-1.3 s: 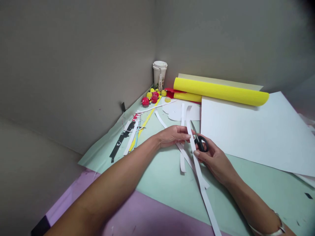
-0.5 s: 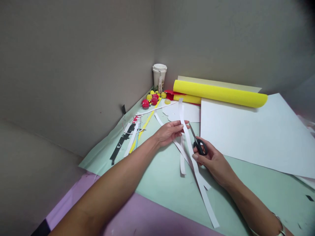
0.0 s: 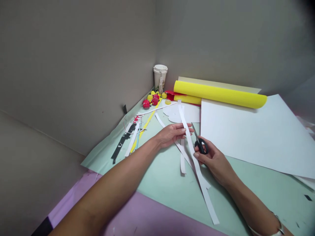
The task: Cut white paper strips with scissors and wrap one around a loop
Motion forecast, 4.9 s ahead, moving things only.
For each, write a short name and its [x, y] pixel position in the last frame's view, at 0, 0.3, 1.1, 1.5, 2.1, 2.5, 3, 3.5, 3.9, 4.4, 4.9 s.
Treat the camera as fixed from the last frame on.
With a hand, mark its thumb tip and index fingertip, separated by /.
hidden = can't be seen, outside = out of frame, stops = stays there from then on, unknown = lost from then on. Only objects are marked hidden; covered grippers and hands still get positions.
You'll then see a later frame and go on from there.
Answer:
black-handled scissors: [199, 142] [199, 141] [198, 142] [199, 141] [200, 141] [201, 140] [200, 141] [202, 141] [204, 139] [205, 139] [210, 137]
white paper strip: [195, 159] [195, 158] [192, 148] [194, 152] [194, 150] [194, 149] [189, 136] [192, 138] [187, 129] [183, 126] [178, 128]
left hand: [187, 131]/[192, 126] [188, 131]/[192, 126] [183, 125]/[187, 120] [185, 126]/[189, 122] [189, 132]/[193, 129] [193, 139]/[196, 134] [188, 130]/[190, 128] [193, 136]/[193, 136] [187, 128]/[185, 129] [183, 124]/[182, 124] [176, 119]/[176, 123]
right hand: [196, 151]/[197, 138] [196, 152]/[198, 137] [195, 153]/[196, 138] [196, 152]/[197, 137] [196, 151]/[198, 138] [197, 151]/[200, 137] [197, 152]/[199, 137] [198, 150]/[201, 137] [201, 149]/[202, 138] [202, 147]/[203, 138] [204, 146]/[209, 135]

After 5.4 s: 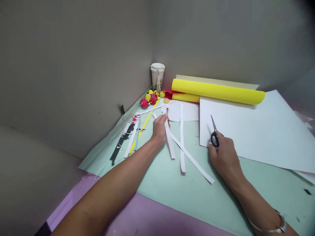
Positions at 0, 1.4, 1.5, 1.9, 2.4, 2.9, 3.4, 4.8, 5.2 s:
black-handled scissors: [215, 134] [212, 138] [211, 138] [205, 136] [201, 140] [197, 144] stops
white paper strip: [168, 131] [169, 144] stops
white paper strip: [182, 138] [181, 136] [182, 135] [191, 144] [193, 148] [193, 143] [193, 141] stops
left hand: [168, 114]/[167, 121] [186, 125]/[182, 123] [188, 122]/[185, 122] [186, 128]/[184, 130] [187, 128]/[185, 131] [186, 125]/[183, 129] [188, 127]/[185, 130] stops
right hand: [211, 144]/[215, 132] [207, 141]/[210, 134] [207, 141]/[209, 134] [216, 138]/[204, 134] [202, 144]/[200, 136] [199, 150]/[196, 140] stops

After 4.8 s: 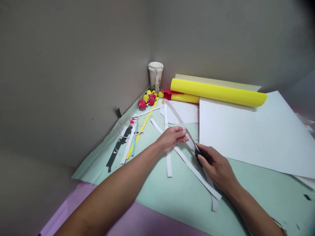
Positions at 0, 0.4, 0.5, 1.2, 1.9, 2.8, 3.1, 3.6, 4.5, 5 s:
black-handled scissors: [197, 149] [197, 149] [197, 148] [198, 148] [198, 149] [198, 149] [204, 145] [201, 147] [199, 150] [199, 148]
white paper strip: [193, 146] [193, 146] [193, 146] [194, 146] [194, 145] [194, 145] [194, 149] [191, 146] [185, 139] [187, 137]
left hand: [189, 131]/[185, 134] [190, 131]/[186, 135] [191, 131]/[187, 135] [192, 133]/[188, 136] [191, 133]/[188, 136] [191, 132]/[187, 136] [190, 131]/[186, 135] [186, 133]/[184, 129] [177, 124]/[175, 126] [183, 129]/[183, 128]
right hand: [200, 156]/[196, 145] [200, 156]/[197, 145] [200, 156]/[197, 145] [200, 156]/[198, 144] [200, 156]/[197, 145] [200, 156]/[197, 145] [205, 150]/[203, 140] [203, 150]/[198, 143] [196, 157]/[196, 145] [197, 156]/[198, 145]

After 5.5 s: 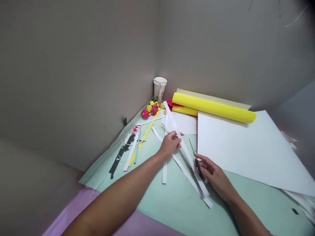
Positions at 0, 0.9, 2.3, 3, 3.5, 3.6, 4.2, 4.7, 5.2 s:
black-handled scissors: [196, 162] [194, 157] [187, 171] [195, 162] [192, 160] [191, 160] [196, 160] [199, 159] [203, 158]
white paper strip: [184, 147] [185, 160] [180, 173] [177, 174] [184, 173] [183, 170] [189, 157] [194, 160] [188, 149]
left hand: [182, 140]/[184, 136] [184, 139]/[186, 140] [174, 131]/[177, 133] [175, 132]/[179, 134] [177, 133]/[177, 133] [175, 132]/[175, 132] [179, 130]/[180, 134] [195, 152]/[191, 156] [186, 140]/[184, 140]
right hand: [199, 166]/[195, 156] [187, 165]/[191, 153] [184, 181]/[182, 166] [205, 165]/[193, 157] [191, 172]/[193, 156] [189, 173]/[192, 156] [190, 171]/[195, 155] [192, 170]/[197, 154] [197, 166]/[202, 155]

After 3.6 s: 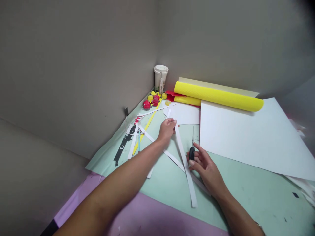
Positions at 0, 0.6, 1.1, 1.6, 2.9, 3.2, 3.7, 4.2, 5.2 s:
black-handled scissors: [192, 148] [197, 147] [200, 146] [204, 145] [208, 143] [207, 144] [203, 147] [197, 150] [194, 152]
white paper strip: [184, 157] [190, 145] [195, 148] [189, 138] [188, 134] [187, 133] [183, 126] [185, 122] [182, 121]
left hand: [176, 121]/[176, 121] [180, 119]/[181, 123] [196, 139]/[192, 144] [187, 129]/[185, 129] [193, 142]/[193, 142] [193, 142]/[194, 143] [190, 135]/[190, 135] [187, 132]/[187, 131] [185, 127]/[183, 126]
right hand: [190, 160]/[193, 144] [191, 158]/[196, 143] [193, 156]/[198, 142] [198, 153]/[203, 143] [199, 153]/[207, 142] [199, 153]/[206, 141] [215, 151]/[203, 144] [198, 156]/[198, 146] [194, 159]/[194, 149]

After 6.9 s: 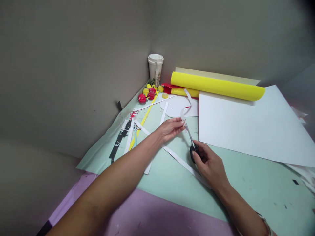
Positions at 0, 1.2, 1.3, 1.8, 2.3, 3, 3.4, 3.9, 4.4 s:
black-handled scissors: [193, 145] [195, 145] [195, 145] [195, 145] [196, 145] [206, 137] [203, 139] [203, 139] [198, 141]
white paper strip: [183, 114] [186, 116] [186, 116] [186, 117] [188, 117] [196, 126] [192, 128] [187, 130] [191, 130]
left hand: [184, 124]/[184, 121] [187, 126]/[187, 124] [187, 126]/[187, 124] [187, 124]/[187, 124] [189, 125]/[187, 125] [201, 140]/[195, 136] [197, 135]/[196, 132] [188, 124]/[186, 125] [189, 127]/[188, 126]
right hand: [194, 153]/[194, 142] [195, 152]/[195, 141] [195, 152]/[195, 142] [195, 152]/[195, 142] [195, 151]/[195, 142] [196, 147]/[208, 133] [195, 150]/[203, 134] [195, 150]/[202, 135] [202, 145]/[198, 138]

